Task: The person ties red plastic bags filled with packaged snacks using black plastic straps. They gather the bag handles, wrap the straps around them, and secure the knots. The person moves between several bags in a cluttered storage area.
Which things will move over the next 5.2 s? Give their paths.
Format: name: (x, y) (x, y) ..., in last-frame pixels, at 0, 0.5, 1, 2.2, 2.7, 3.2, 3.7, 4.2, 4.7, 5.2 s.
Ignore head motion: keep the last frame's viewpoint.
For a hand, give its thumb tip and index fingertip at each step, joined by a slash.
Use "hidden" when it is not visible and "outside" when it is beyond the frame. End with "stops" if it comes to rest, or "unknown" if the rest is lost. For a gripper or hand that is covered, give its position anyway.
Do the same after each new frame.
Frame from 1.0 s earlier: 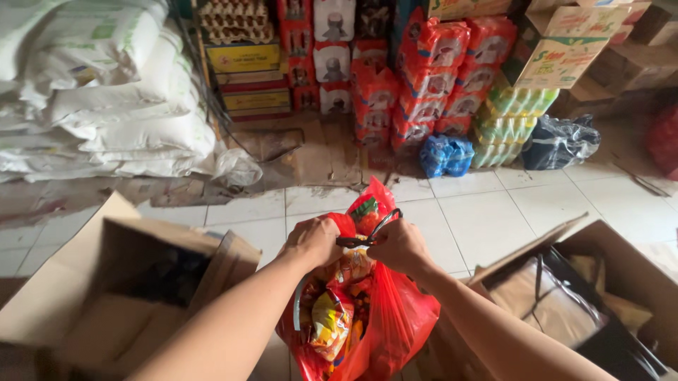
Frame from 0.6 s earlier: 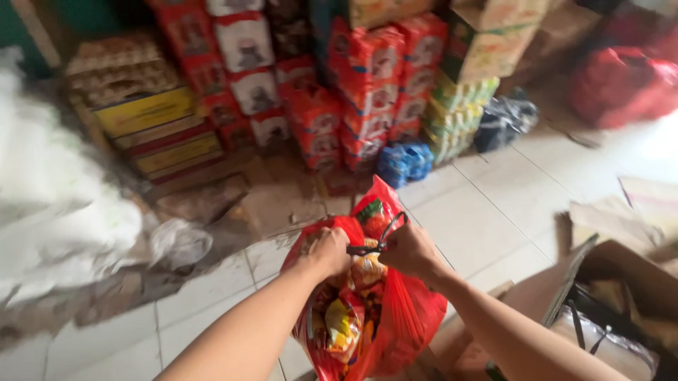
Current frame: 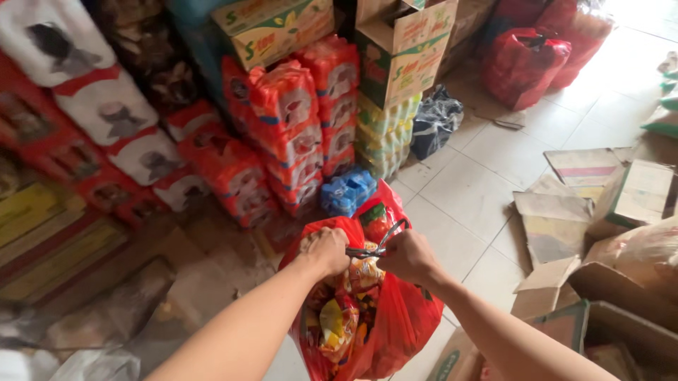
red plastic bag of snacks tied with a black strap: (360, 291) (427, 202) (487, 139) (576, 52) (557, 37) (526, 45) (512, 54) (508, 58) stops
left hand: (353, 257)/(343, 255) (425, 173)/(421, 167) (495, 106)/(494, 107) (579, 38)/(573, 40) (554, 30)/(551, 32) (522, 37)/(521, 40) (507, 45)/(507, 47) (501, 52)/(501, 52) (511, 49)/(504, 50) (511, 42)/(504, 45)
right hand: (382, 262)/(391, 260) (457, 178)/(465, 180) (523, 114)/(530, 119) (602, 35)/(605, 40) (576, 30)/(581, 33) (539, 39)/(543, 44) (521, 51)/(526, 54) (518, 55)/(517, 58) (522, 61)/(520, 61) (515, 51)/(513, 52)

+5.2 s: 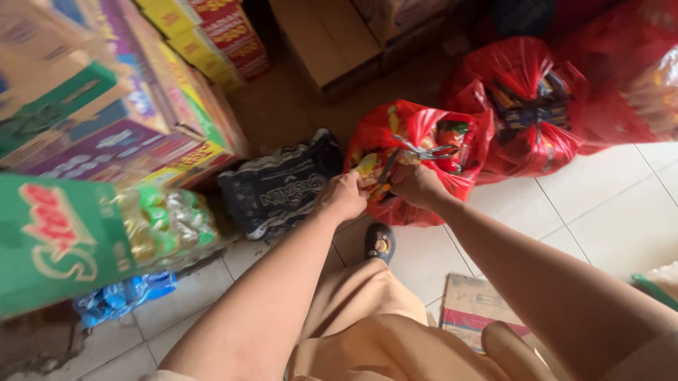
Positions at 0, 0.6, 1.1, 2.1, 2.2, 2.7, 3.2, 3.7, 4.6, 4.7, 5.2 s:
left hand: (366, 194)/(359, 184) (241, 276)/(245, 262) (178, 306)/(180, 305) outside outside outside outside outside outside outside outside
right hand: (392, 189)/(394, 185) (258, 255)/(272, 250) (203, 287)/(216, 271) outside outside outside outside outside outside outside outside

